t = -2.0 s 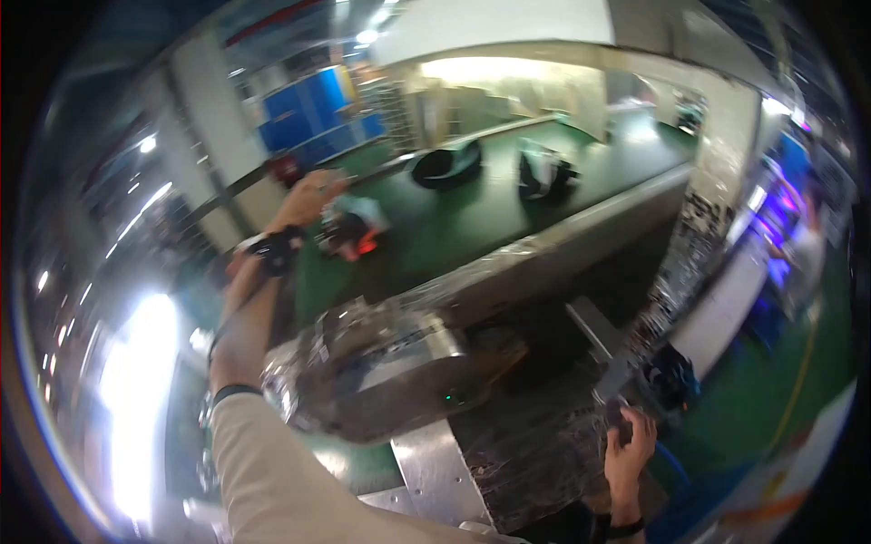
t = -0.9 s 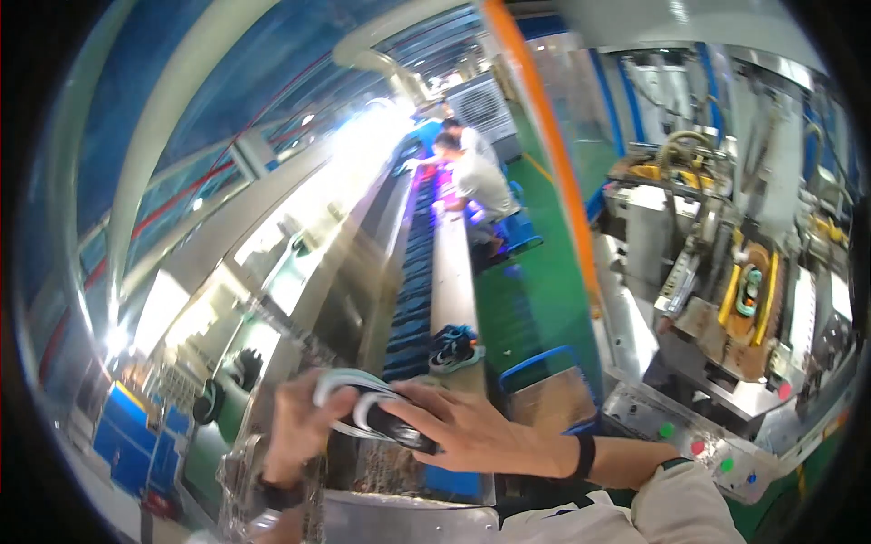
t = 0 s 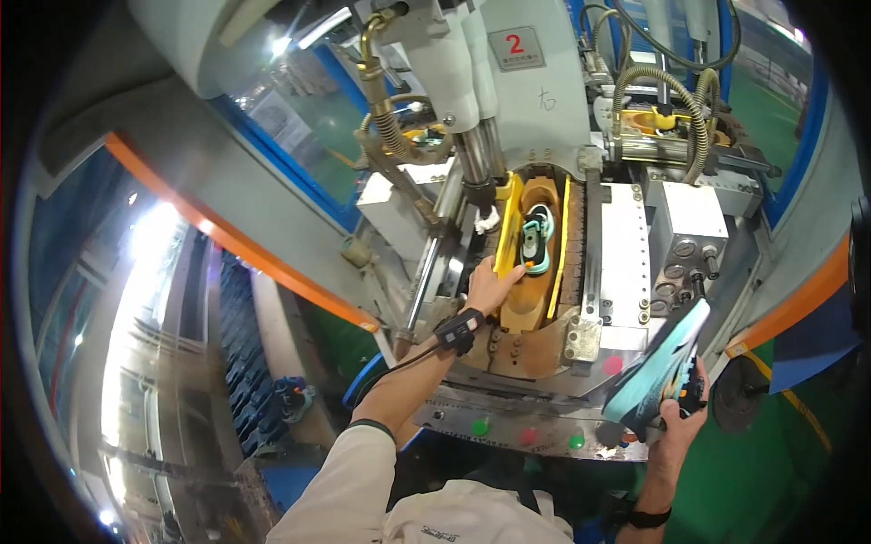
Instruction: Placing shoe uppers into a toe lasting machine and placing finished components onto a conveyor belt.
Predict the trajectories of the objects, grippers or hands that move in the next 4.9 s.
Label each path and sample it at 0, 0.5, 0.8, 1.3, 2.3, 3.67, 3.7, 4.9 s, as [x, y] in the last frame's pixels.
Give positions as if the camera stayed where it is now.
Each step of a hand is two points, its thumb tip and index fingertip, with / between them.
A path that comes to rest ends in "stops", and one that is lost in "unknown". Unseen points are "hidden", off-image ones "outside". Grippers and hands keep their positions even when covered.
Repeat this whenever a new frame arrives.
black and mint sneaker: [661, 370] [673, 300] [572, 246] [529, 241] hidden hidden hidden hidden
black and mint sneaker: [536, 239] [534, 251] [449, 355] [333, 453] outside outside stops
black and mint sneaker: [159, 493] [159, 493] [159, 493] [159, 493] [159, 493] [159, 493] [159, 493] [237, 517]
left hand: [520, 269]/[503, 268] [539, 257]/[533, 255] [440, 380]/[449, 359] [336, 478]/[337, 474] outside unknown
right hand: [671, 396]/[692, 361] [678, 313]/[703, 277] [560, 232]/[581, 217] [517, 248]/[524, 227] [407, 400]/[402, 393] [254, 458]/[262, 453] [256, 462]/[263, 458] [247, 515]/[234, 498]

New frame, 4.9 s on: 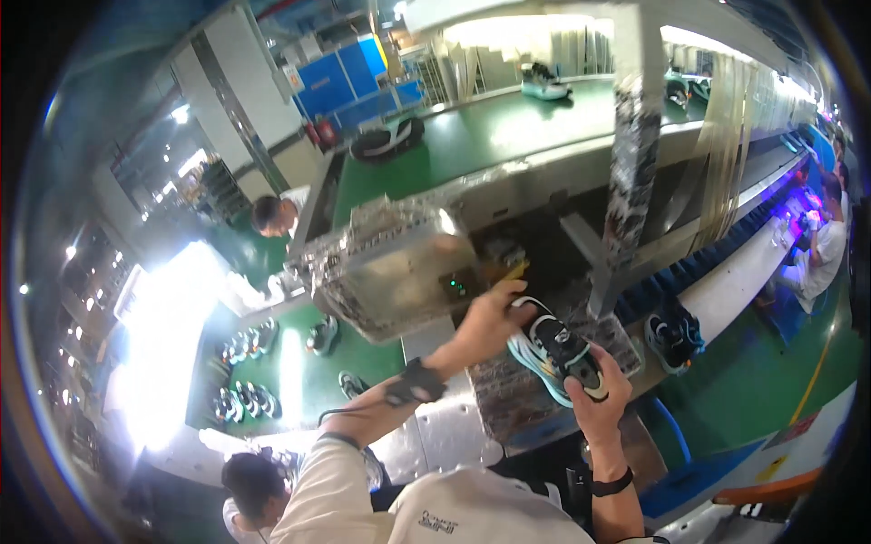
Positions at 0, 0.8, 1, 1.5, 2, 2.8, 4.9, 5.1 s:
black and mint sneaker: [555, 351] [414, 311] [433, 318] outside hidden hidden hidden hidden
left hand: [532, 311]/[522, 290] [521, 334]/[525, 310] [517, 331]/[523, 305] [598, 499]/[611, 484] unknown
right hand: [562, 382]/[591, 345] [553, 372]/[564, 331] [557, 363]/[573, 325] [585, 519]/[632, 508] unknown

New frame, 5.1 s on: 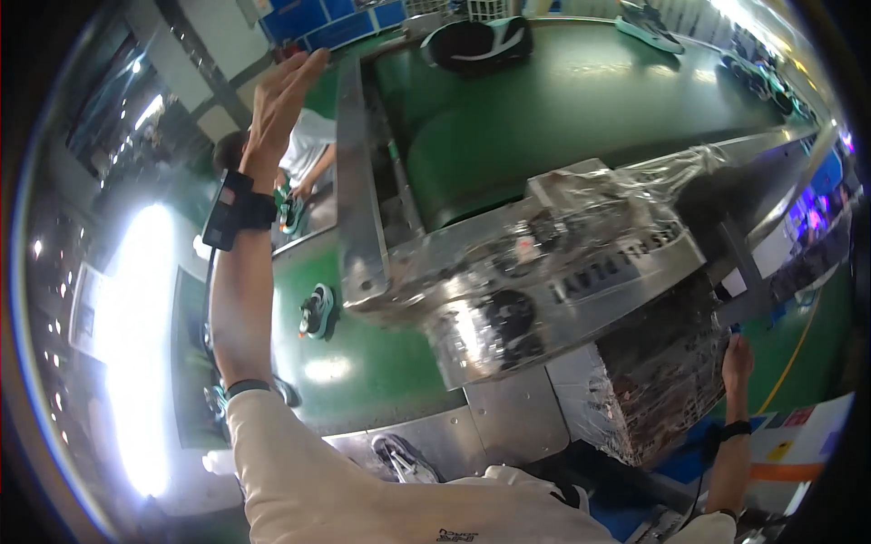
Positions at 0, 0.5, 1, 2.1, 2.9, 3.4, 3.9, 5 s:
black and mint sneaker: [476, 42] [506, 36] [731, 366] [704, 351] [732, 512] hidden hidden hidden
left hand: [309, 64]/[311, 67] [496, 50]/[479, 19] [688, 381]/[728, 335] [662, 364]/[661, 319] [708, 520]/[730, 480] unknown
right hand: [734, 335]/[734, 344] [723, 330]/[719, 337] [750, 388]/[763, 327] [651, 425]/[668, 393] [707, 534]/[731, 516] unknown

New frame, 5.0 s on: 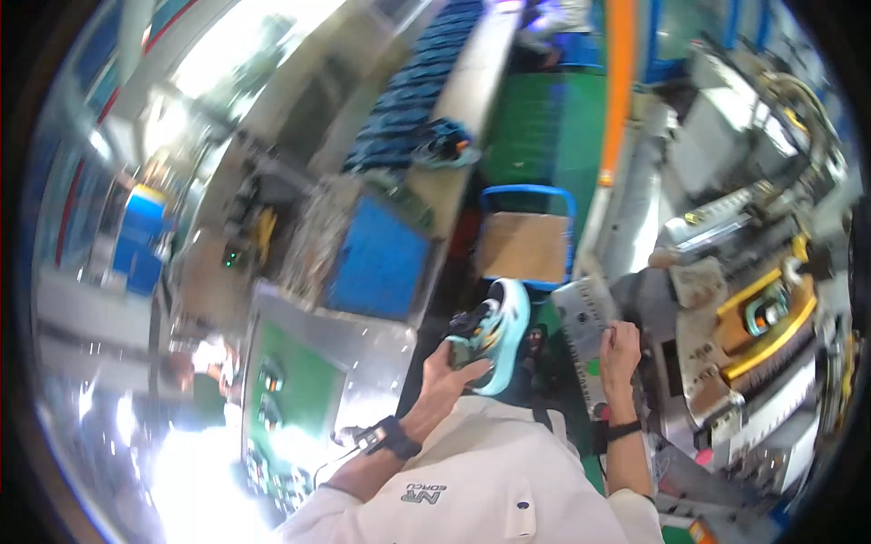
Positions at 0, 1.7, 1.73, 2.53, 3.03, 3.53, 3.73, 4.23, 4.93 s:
black and mint sneaker: [491, 335] [296, 391] stops
black and mint sneaker: hidden [168, 253] [170, 248] [274, 256] [690, 382] [733, 512] [782, 465] [763, 304] [762, 308]
black and mint sneaker: hidden hidden hidden hidden [778, 397] [769, 311] [761, 320] [582, 228] [440, 358]
left hand: [485, 365]/[475, 345] [168, 240]/[167, 243] [171, 238]/[170, 242] [253, 269]/[254, 229] [683, 353]/[717, 307] [760, 333]/[763, 296] [755, 324]/[757, 303] [537, 263]/[541, 235] [438, 378]/[434, 362]
right hand: [611, 331]/[615, 324] [352, 186]/[355, 171] [354, 186]/[356, 170] [314, 278]/[289, 217] [672, 404]/[689, 399] [725, 529]/[735, 531] [785, 470]/[787, 475] [766, 302]/[778, 311] [596, 336]/[595, 325]

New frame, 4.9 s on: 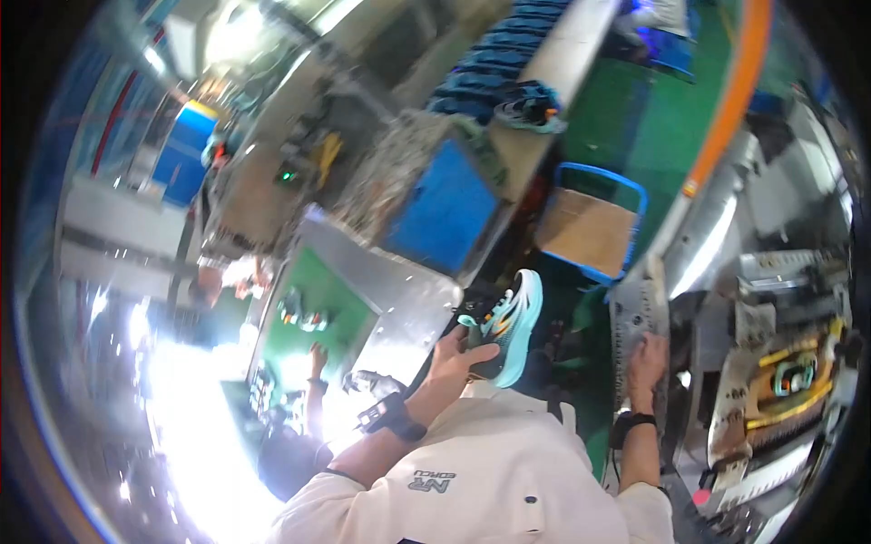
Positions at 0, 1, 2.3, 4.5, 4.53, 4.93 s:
black and mint sneaker: hidden hidden hidden [790, 376] [789, 383] [713, 310]
black and mint sneaker: [504, 328] [295, 291] stops
black and mint sneaker: [303, 38] [303, 38] [303, 38] hidden hidden [794, 380]
left hand: [493, 347]/[490, 330] [332, 323]/[324, 339] [205, 147]/[198, 140] [785, 380]/[785, 370] [787, 382]/[783, 378] [659, 315]/[666, 296]
right hand: [643, 346]/[645, 335] [481, 115]/[484, 100] [451, 127]/[455, 112] [747, 525]/[753, 530] [762, 510]/[767, 513] [798, 380]/[802, 390]

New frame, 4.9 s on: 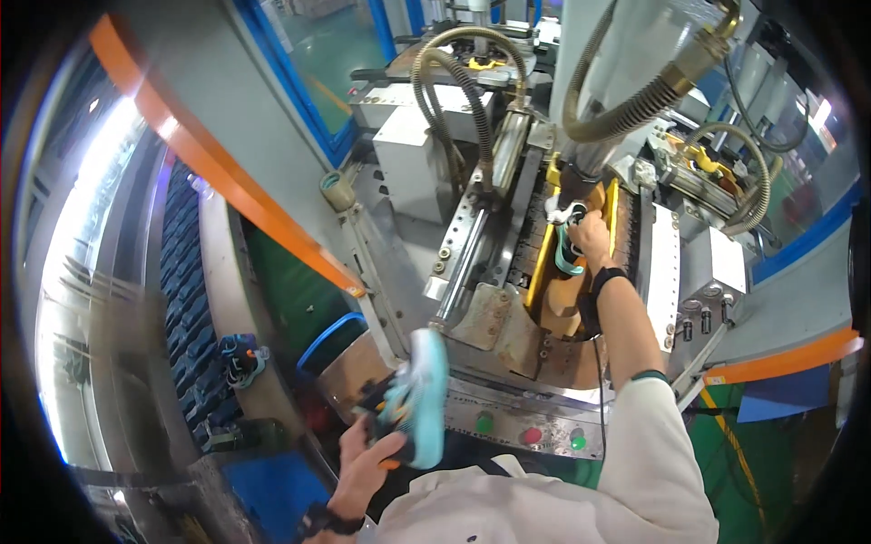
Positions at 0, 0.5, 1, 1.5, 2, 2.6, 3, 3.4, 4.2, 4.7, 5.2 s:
black and mint sneaker: [410, 400] [367, 501] outside outside outside outside outside hidden hidden hidden hidden
black and mint sneaker: hidden hidden hidden hidden hidden hidden hidden [680, 411] [566, 244] [388, 402] [380, 491]
black and mint sneaker: hidden hidden hidden hidden hidden hidden hidden [375, 518] [706, 331] [566, 244] [556, 259]
left hand: [399, 437]/[395, 414] [390, 513]/[380, 502] outside outside unknown
right hand: [577, 225]/[590, 219] [468, 390]/[463, 381] [465, 367]/[459, 359] [247, 420]/[238, 406] [212, 441]/[200, 426] [218, 466]/[203, 449] outside [402, 523]/[406, 513] [718, 338]/[733, 319] [569, 225]/[586, 217] [470, 388]/[465, 379]

